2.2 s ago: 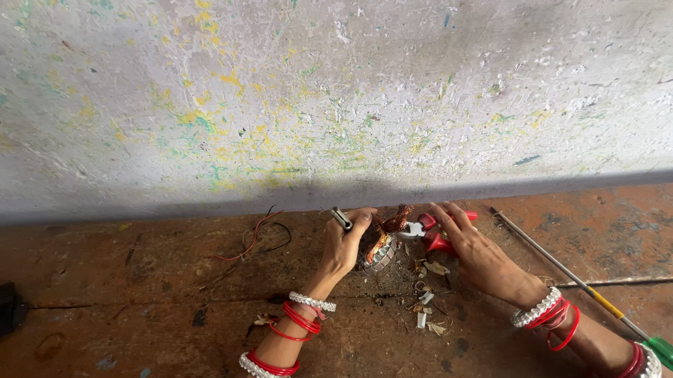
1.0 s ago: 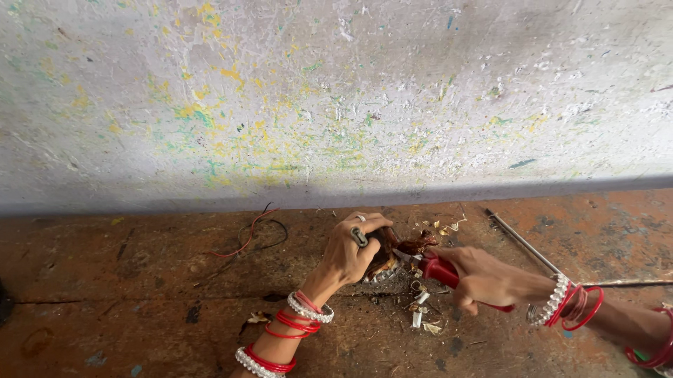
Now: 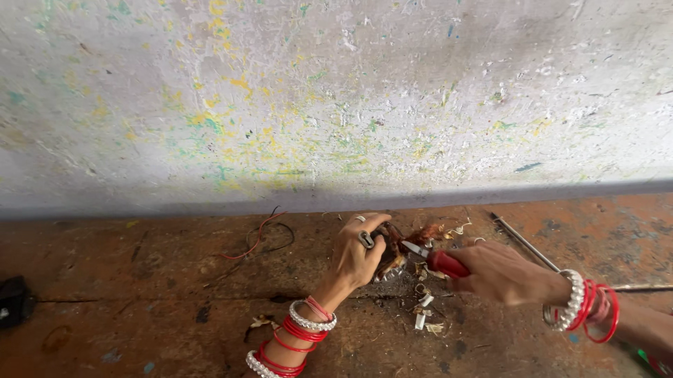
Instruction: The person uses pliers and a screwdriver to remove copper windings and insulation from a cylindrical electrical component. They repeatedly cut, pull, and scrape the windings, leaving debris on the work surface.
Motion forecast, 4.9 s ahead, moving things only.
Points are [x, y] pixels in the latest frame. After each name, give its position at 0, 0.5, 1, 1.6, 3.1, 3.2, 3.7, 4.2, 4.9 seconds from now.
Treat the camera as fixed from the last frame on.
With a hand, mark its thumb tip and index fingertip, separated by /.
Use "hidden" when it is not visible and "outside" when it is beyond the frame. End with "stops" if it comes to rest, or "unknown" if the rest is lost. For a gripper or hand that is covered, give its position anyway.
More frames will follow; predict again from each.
motor stator with shaft: [386, 255] [385, 252] [385, 251] [381, 244] [377, 248] [380, 245] stops
red-handled pliers: [450, 265] [438, 243] [442, 268] [440, 278] [437, 281] [439, 276] [428, 247] [419, 246] [437, 273]
bundle of copper wire: [424, 235] [414, 221] [420, 229] [421, 235] [417, 238] [419, 236] [405, 229] [402, 222] [399, 232]
left hand: [378, 235]/[384, 221] [373, 233]/[375, 218] [374, 237]/[379, 226] [372, 234]/[376, 227] [369, 232]/[377, 224] [371, 232]/[377, 224] [371, 231]/[370, 220] [369, 234]/[364, 219] [369, 231]/[369, 227]
right hand: [451, 285]/[462, 279] [461, 254]/[447, 221] [458, 284]/[443, 264] [450, 302]/[429, 283] [451, 299]/[423, 275] [451, 296]/[421, 279] [456, 264]/[444, 235] [441, 258]/[439, 244] [455, 285]/[422, 278]

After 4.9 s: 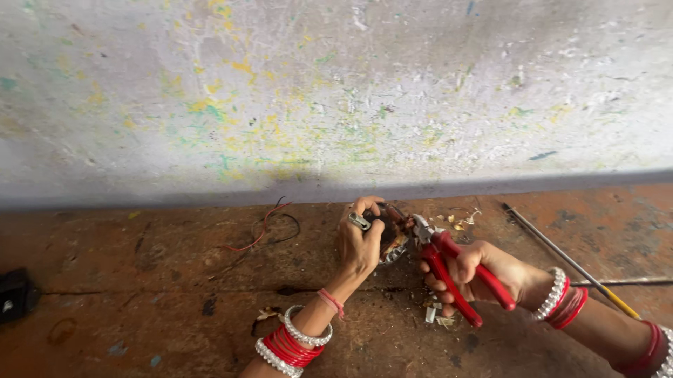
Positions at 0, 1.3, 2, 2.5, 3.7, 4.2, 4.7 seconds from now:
motor stator with shaft: [388, 235] [392, 240] [387, 237] [386, 236] [360, 226] [386, 246] [386, 243]
red-handled pliers: [455, 268] [519, 261] stops
bundle of copper wire: [408, 224] [424, 248] hidden hidden hidden hidden hidden
left hand: [376, 222]/[376, 218] [385, 228]/[383, 223] [384, 223]/[380, 209] [383, 215]/[388, 217] [349, 199]/[359, 201] [383, 218]/[387, 220] [385, 218]/[387, 219]
right hand: [467, 278]/[431, 271] [429, 251]/[428, 234] unknown

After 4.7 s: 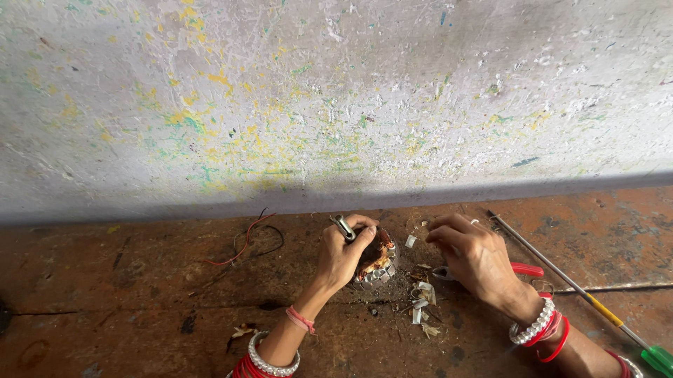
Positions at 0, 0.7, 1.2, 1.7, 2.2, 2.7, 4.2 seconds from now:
motor stator with shaft: [373, 255] [384, 268] [380, 266] [380, 267] [380, 268] [379, 267] [374, 258]
left hand: [371, 230]/[374, 230] [390, 252]/[381, 236] [389, 249]/[377, 238] [382, 242]/[382, 238] [384, 244]/[381, 240] [384, 246]/[381, 242] [359, 246]/[375, 214]
right hand: [433, 243]/[429, 236] [408, 266]/[408, 246] [411, 269]/[414, 254] [422, 255]/[416, 245] [405, 268]/[400, 256] [404, 280]/[390, 267] [407, 284]/[394, 251]

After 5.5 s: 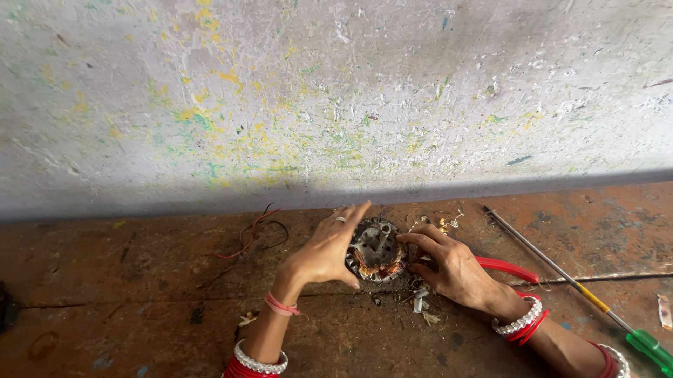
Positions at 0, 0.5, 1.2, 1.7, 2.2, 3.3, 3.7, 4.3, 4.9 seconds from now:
motor stator with shaft: [376, 251] [374, 251] [381, 238] [390, 242] [387, 251] [387, 251] [386, 251] [379, 253] [375, 249]
left hand: [358, 293]/[364, 202] [355, 290]/[363, 208] [367, 263]/[364, 225] [375, 235]/[369, 242] [374, 241]/[365, 255] [375, 243]/[366, 255] [377, 243]/[364, 257] [361, 236]/[369, 224] [376, 224]/[374, 221]
right hand: [410, 271]/[397, 237] [404, 281]/[391, 248] [406, 260]/[400, 224] [420, 226]/[407, 211] [411, 246]/[409, 215] [419, 231]/[413, 224] [410, 233]/[409, 225] [424, 221]/[414, 221] [409, 244]/[400, 231]

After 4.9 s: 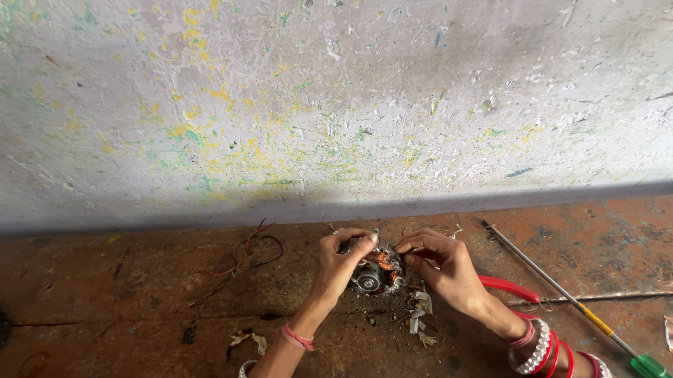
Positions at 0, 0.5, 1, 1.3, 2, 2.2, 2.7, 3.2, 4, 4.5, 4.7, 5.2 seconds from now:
motor stator with shaft: [373, 267] [376, 266] [375, 264] [373, 267] [363, 246] stops
green-handled screwdriver: [575, 303] [575, 303] [575, 303] [581, 311] [561, 281] [515, 277] [503, 291] [503, 288] [517, 299] [499, 297] [507, 302] [493, 291]
left hand: [374, 241]/[372, 237] [385, 263]/[380, 244] [386, 266]/[376, 239] [377, 254]/[373, 242] [378, 252]/[366, 232] [374, 246]/[360, 231] [378, 251]/[362, 230] [377, 247]/[362, 227] [379, 245]/[362, 229] [379, 247]/[362, 232] [379, 248]/[362, 232] [375, 255]/[358, 233]
right hand: [408, 261]/[399, 249] [454, 231]/[455, 220] [481, 214]/[487, 216] [467, 229]/[476, 226] [473, 219]/[465, 214] [435, 245]/[426, 231] [420, 263]/[404, 239] [418, 260]/[404, 237] [425, 260]/[401, 235] [414, 254]/[398, 237] [417, 259]/[400, 239] [419, 254]/[405, 238]

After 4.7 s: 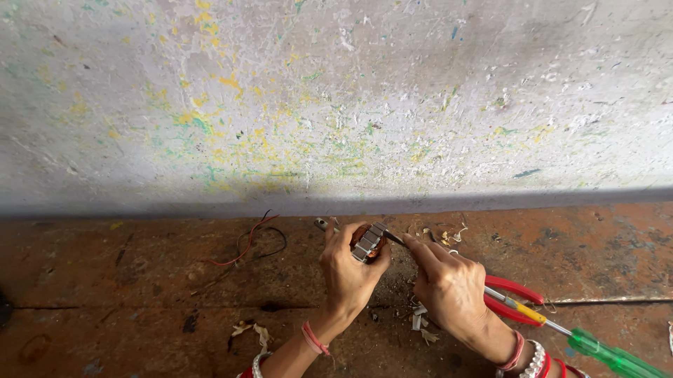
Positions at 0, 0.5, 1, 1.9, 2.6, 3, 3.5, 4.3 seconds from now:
green-handled screwdriver: [520, 308] [507, 292] [509, 297] [520, 307] [498, 300] [514, 293] [525, 295] [504, 314]
left hand: [385, 246]/[368, 229] [381, 253]/[364, 230] [387, 252]/[370, 216] [388, 248]/[369, 220] [386, 249]/[367, 222] [392, 255]/[370, 226] [378, 271]/[379, 234] [363, 253]/[369, 218]
right hand: [424, 259]/[407, 238] [427, 253]/[412, 236] [417, 261]/[403, 237] [426, 263]/[404, 239] [412, 255]/[400, 237] [427, 251]/[415, 233] [437, 253]/[425, 235] [413, 279]/[397, 257]

